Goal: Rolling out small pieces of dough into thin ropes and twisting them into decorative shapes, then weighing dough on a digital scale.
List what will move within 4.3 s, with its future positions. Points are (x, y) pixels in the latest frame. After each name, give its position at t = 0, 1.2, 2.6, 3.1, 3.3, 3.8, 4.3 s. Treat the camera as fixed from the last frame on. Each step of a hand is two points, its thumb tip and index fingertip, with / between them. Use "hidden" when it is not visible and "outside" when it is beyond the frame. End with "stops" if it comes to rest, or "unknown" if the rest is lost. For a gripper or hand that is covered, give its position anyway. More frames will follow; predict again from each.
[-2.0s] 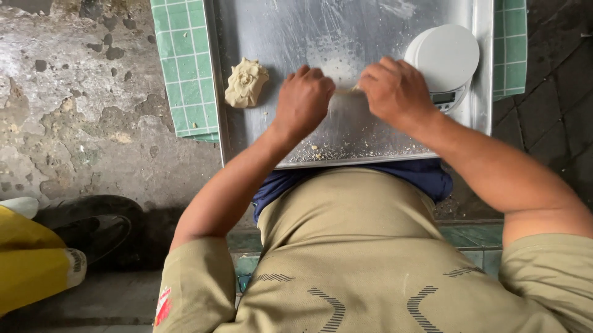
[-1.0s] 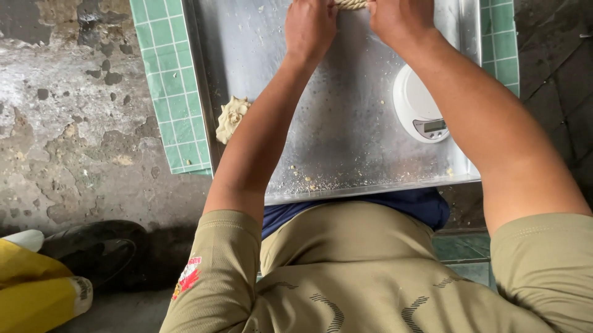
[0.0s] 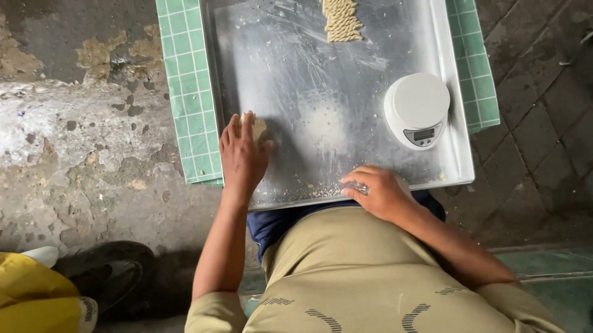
lump of dough: (253, 127) (248, 123) (333, 179) (325, 167) (324, 171) (335, 179) (341, 190)
left hand: (268, 142)/(251, 116) (253, 124)/(246, 116) (315, 140)/(352, 135) (343, 168)/(340, 149) (336, 165)/(334, 150) (338, 206)/(324, 140) (337, 217)/(329, 147)
right hand: (345, 190)/(344, 182) (341, 197)/(340, 187) (311, 191)/(328, 185) (336, 229)/(346, 135) (353, 231)/(352, 130) (344, 155)/(312, 136) (322, 189)/(327, 186)

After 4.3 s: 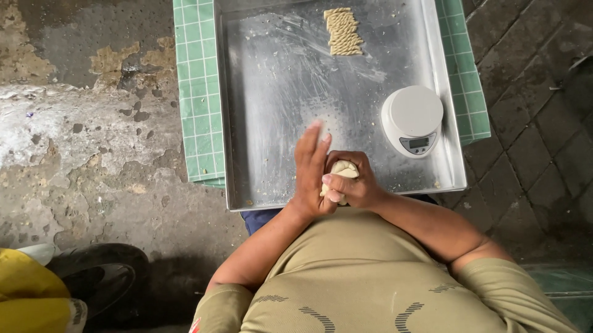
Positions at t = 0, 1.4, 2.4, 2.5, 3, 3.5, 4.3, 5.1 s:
lump of dough: (340, 179) (325, 186) (326, 153) (325, 154) (332, 178) (331, 178) (335, 184) (336, 184)
left hand: (335, 202)/(330, 136) (273, 135)/(329, 117) (331, 145)/(332, 129) (328, 146)/(330, 130) (343, 179)/(348, 175) (335, 168)/(333, 188) (328, 167)/(338, 174) (310, 164)/(323, 133)
right hand: (322, 179)/(326, 177) (298, 194)/(310, 183) (364, 199)/(358, 107) (375, 196)/(357, 107) (365, 139)/(327, 112) (341, 136)/(304, 138) (344, 140)/(309, 131) (317, 177)/(326, 181)

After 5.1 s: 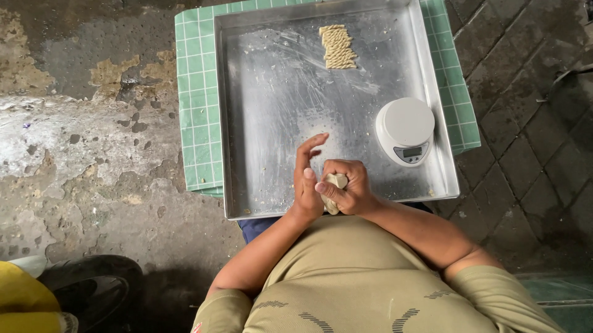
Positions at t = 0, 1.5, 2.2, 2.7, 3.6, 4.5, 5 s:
lump of dough: (334, 190) (318, 184) (315, 187) (312, 176) (320, 197) stops
left hand: (309, 170)/(321, 140) (326, 161)/(341, 144) (314, 167)/(323, 172) (279, 148)/(320, 141) (295, 145)/(348, 146) (303, 148)/(346, 148) (303, 150)/(344, 149)
right hand: (315, 183)/(324, 187) (322, 177)/(318, 140) (317, 198)/(301, 157) (292, 206)/(292, 157) (298, 195)/(317, 199) stops

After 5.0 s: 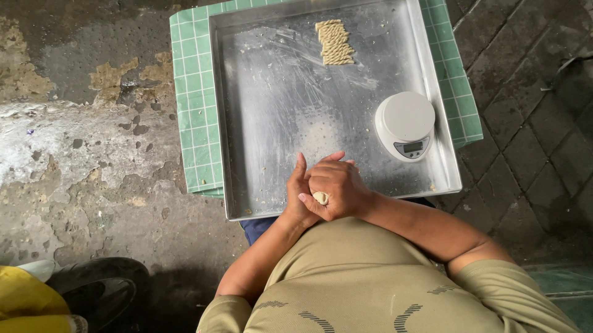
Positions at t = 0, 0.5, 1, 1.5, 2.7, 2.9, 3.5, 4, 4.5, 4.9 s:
lump of dough: (322, 194) (316, 188) (315, 178) (314, 173) (318, 184) (320, 186) (328, 189) (324, 171) (320, 187) (323, 185)
left hand: (300, 149)/(342, 146) (292, 149)/(334, 142) (297, 156)/(325, 151) (306, 158)/(323, 163) (281, 144)/(329, 135) (279, 136)/(334, 128) (294, 143)/(342, 136) (334, 157)/(347, 158) (306, 145)/(317, 157) (324, 158)/(324, 139)
right hand: (299, 194)/(320, 196) (315, 188)/(311, 189) (311, 182)/(310, 145) (305, 187)/(315, 133) (296, 201)/(297, 174) (295, 189)/(309, 183) (306, 186)/(324, 191) (317, 224)/(332, 141) (314, 237)/(301, 160) (308, 218)/(298, 155)

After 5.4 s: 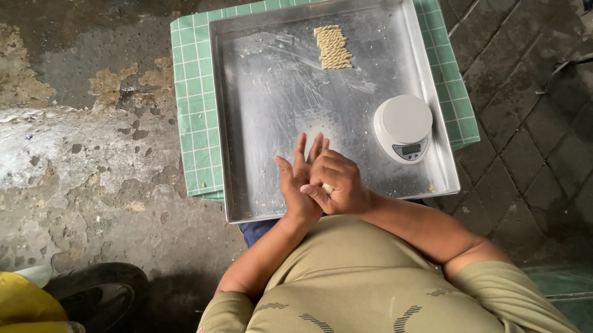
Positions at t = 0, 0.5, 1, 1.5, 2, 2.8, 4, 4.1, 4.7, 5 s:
lump of dough: (328, 187) (337, 187) (322, 175) (314, 165) (315, 165) (311, 167) (323, 189) (326, 191) (329, 193) (333, 188)
left hand: (273, 161)/(304, 133) (288, 152)/(325, 130) (309, 161)/(328, 137) (319, 161)/(322, 149) (324, 159)/(322, 152) (319, 158)/(317, 150) (277, 157)/(319, 141) (275, 157)/(323, 142) (297, 155)/(337, 143) (317, 152)/(348, 144)
right hand: (301, 190)/(312, 187) (318, 179)/(332, 187) (338, 172)/(313, 161) (313, 177)/(332, 126) (311, 174)/(318, 137) (317, 188)/(314, 140) (310, 207)/(302, 183) (306, 204)/(309, 193) (315, 180)/(332, 191) (330, 184)/(327, 185)

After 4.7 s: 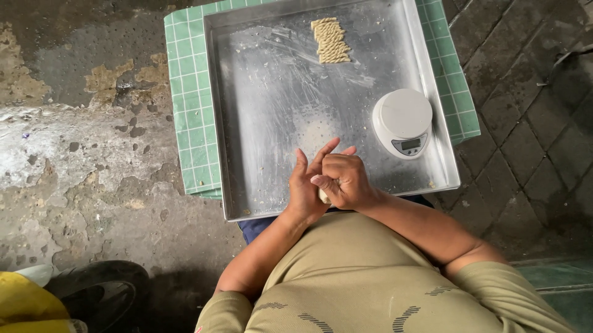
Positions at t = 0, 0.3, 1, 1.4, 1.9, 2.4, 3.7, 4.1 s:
lump of dough: (327, 190) (331, 184) (329, 172) (321, 171) (315, 170) (312, 169) (321, 160) (316, 173)
left hand: (294, 151)/(336, 139) (315, 148)/(346, 140) (341, 168)/(350, 149) (329, 159)/(325, 148) (318, 156)/(312, 150) (279, 149)/(308, 130) (318, 176)/(318, 131) (312, 157)/(325, 170)
right hand: (313, 176)/(331, 187) (328, 181)/(326, 182) (315, 209)/(340, 124) (322, 213)/(334, 126) (317, 221)/(317, 137) (301, 199)/(295, 140) (341, 153)/(315, 128) (363, 143)/(322, 121)

